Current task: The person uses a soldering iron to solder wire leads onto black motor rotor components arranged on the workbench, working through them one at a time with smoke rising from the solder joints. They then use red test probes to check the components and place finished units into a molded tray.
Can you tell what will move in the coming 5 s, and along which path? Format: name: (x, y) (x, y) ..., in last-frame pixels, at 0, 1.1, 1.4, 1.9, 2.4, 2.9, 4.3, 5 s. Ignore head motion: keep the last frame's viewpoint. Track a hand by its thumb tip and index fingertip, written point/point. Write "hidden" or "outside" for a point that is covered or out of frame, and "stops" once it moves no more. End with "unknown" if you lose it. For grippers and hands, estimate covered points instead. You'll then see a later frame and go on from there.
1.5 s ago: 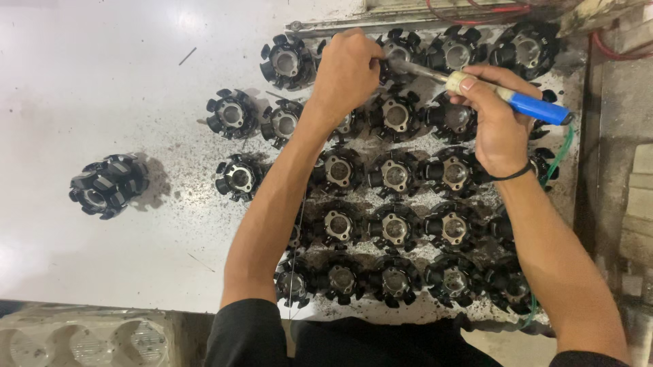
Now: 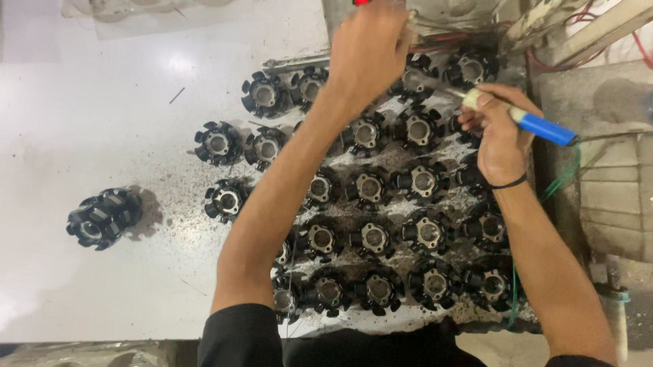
soldering iron with blue handle and long cream wrap: (504, 112) (496, 113) (497, 113) (499, 113) (517, 167) (507, 176) (506, 177) (508, 243)
thin silver solder wire: (294, 245) (303, 239) (302, 246) (312, 228) (320, 228) (307, 273) (301, 283) hidden
left hand: (408, 29)/(399, 25) (391, 75)/(400, 73) (394, 76)/(399, 76) (394, 79)/(398, 78) (392, 118)/(399, 112) (399, 137)/(401, 133) (400, 133)/(403, 129) (401, 190)/(406, 184)
right hand: (486, 98)/(481, 87) (477, 99)/(471, 90) (481, 99)/(476, 88) (482, 101)/(477, 90) (497, 151)/(491, 140) (490, 162)/(483, 150) (487, 164)/(478, 157) (493, 229)/(485, 218)

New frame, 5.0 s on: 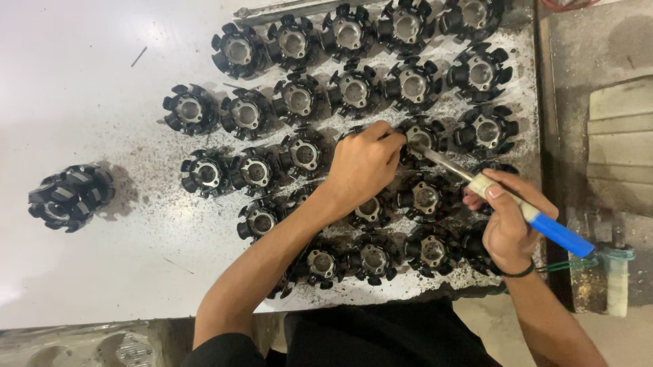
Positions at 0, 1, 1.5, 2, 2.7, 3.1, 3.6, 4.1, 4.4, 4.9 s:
soldering iron with blue handle and long cream wrap: (513, 203) (514, 203) (531, 266) (521, 266) (516, 273) (516, 276) (540, 326) (530, 324) (525, 326) (524, 337)
left hand: (394, 150)/(400, 143) (396, 151)/(398, 148) (395, 202)/(404, 189) (404, 215)/(411, 205) (401, 213)/(407, 206) (404, 212)/(410, 203) (409, 264)/(423, 247) (414, 266)/(420, 255) (413, 272)/(419, 256) (411, 266)/(422, 252)
right hand: (497, 188)/(488, 177) (496, 189)/(487, 178) (514, 251)/(505, 234) (504, 251)/(493, 237) (504, 259)/(495, 245) (499, 263)/(491, 246) (530, 313)/(516, 296) (517, 312)/(500, 296) (514, 311)/(499, 295) (513, 326)/(516, 307)

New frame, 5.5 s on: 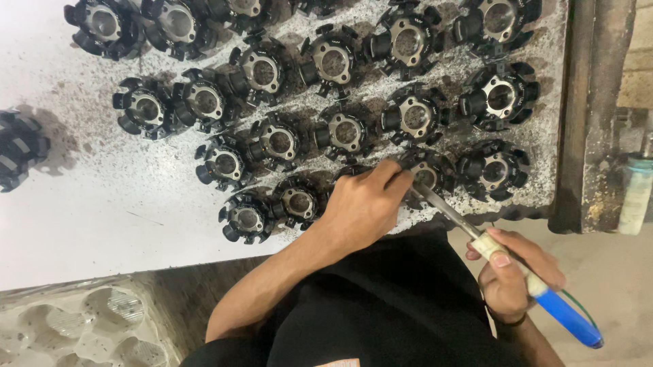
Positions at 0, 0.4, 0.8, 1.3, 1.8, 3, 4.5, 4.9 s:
soldering iron with blue handle and long cream wrap: (518, 271) outside outside outside outside stops
soldering iron with long blue handle and short cream collar: hidden hidden outside outside outside (627, 268) (590, 272) (590, 268)
thin silver solder wire: hidden hidden (359, 338) (403, 328) outside hidden hidden hidden
left hand: (390, 196)/(405, 179) (399, 285)/(414, 275) outside outside outside (513, 210)/(519, 191) (484, 194)/(500, 188) (483, 187)/(509, 174)
right hand: (503, 255)/(494, 233) outside/(634, 265) outside outside outside (649, 278)/(608, 236) (570, 258)/(560, 241) (573, 253)/(565, 238)

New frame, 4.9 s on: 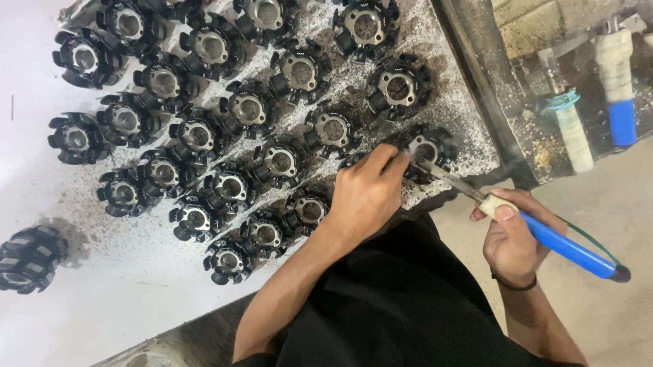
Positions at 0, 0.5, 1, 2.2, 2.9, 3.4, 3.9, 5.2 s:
soldering iron with long blue handle and short cream collar: (520, 220) (546, 175) (500, 146) (498, 146) (509, 95) (471, 63) (464, 61) outside
thin silver solder wire: hidden hidden hidden (300, 244) (288, 219) (281, 202) (280, 190) hidden
left hand: (391, 175)/(404, 157) (368, 109)/(370, 91) (367, 109)/(377, 91) (368, 110)/(377, 93) (321, 26)/(342, 0) (330, 48)/(336, 27) (332, 42)/(342, 29) outside
right hand: (507, 210)/(497, 198) (534, 164)/(538, 148) (484, 140)/(487, 124) (487, 143)/(510, 131) (493, 88)/(502, 75) (448, 57)/(445, 42) (441, 57)/(437, 42) outside

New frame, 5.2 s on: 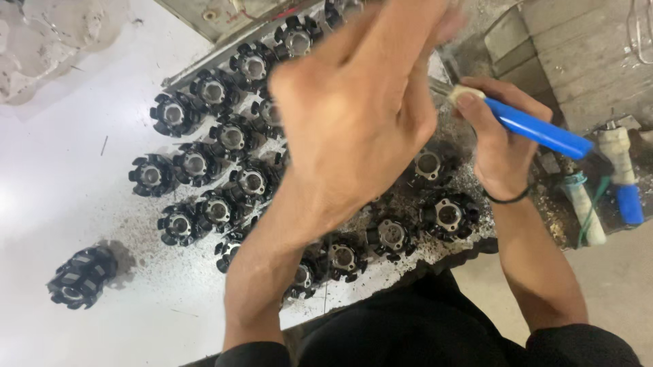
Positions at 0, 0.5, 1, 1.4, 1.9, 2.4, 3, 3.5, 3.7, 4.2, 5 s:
soldering iron with long blue handle and short cream collar: (488, 106) (502, 146) (491, 141) (491, 139) (493, 139) (494, 137) (497, 136) (495, 137) (493, 137) (494, 138) (454, 82)
thin silver solder wire: hidden (307, 246) (308, 254) (308, 253) (322, 241) (326, 237) (329, 233) (329, 228) (329, 229) (326, 236) (292, 201)
left hand: (391, 61)/(399, 59) (378, 121)/(380, 112) (378, 118)/(382, 111) (379, 119)/(382, 115) (381, 121)/(385, 114) (379, 117)/(383, 111) (380, 118)/(381, 111) (377, 119)/(380, 109) (378, 119)/(381, 111) (376, 110)/(378, 107) (346, 65)/(352, 53)
right hand: (467, 99)/(468, 85) (485, 132)/(479, 123) (473, 135)/(467, 123) (474, 131)/(469, 122) (480, 129)/(475, 119) (478, 127)/(472, 120) (483, 124)/(475, 118) (483, 125)/(475, 119) (480, 126)/(473, 119) (482, 125)/(473, 121) (441, 68)/(436, 65)

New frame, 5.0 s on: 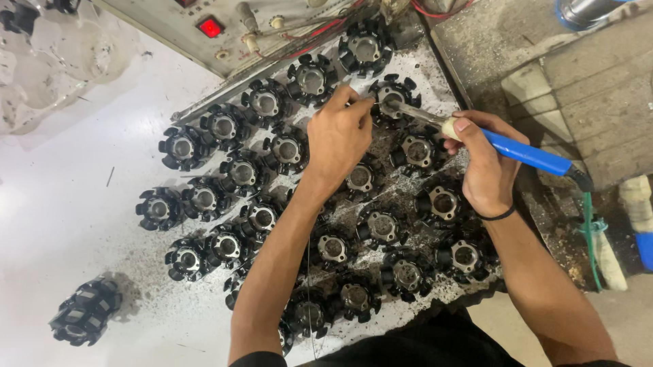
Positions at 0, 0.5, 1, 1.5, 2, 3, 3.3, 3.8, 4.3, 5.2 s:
soldering iron with long blue handle and short cream collar: (477, 136) (473, 135) (466, 136) (471, 137) (470, 136) (448, 89) (448, 84) (441, 78) stops
thin silver solder wire: (309, 250) (307, 246) (314, 237) (318, 241) (322, 237) (303, 225) (297, 222) (300, 210) (300, 207) (309, 207)
right hand: (464, 122)/(458, 116) (461, 121)/(454, 117) (454, 121)/(448, 116) (457, 126)/(452, 120) (456, 124)/(451, 117) (430, 75)/(428, 68) (433, 72)/(430, 66) (425, 68)/(423, 60) stops

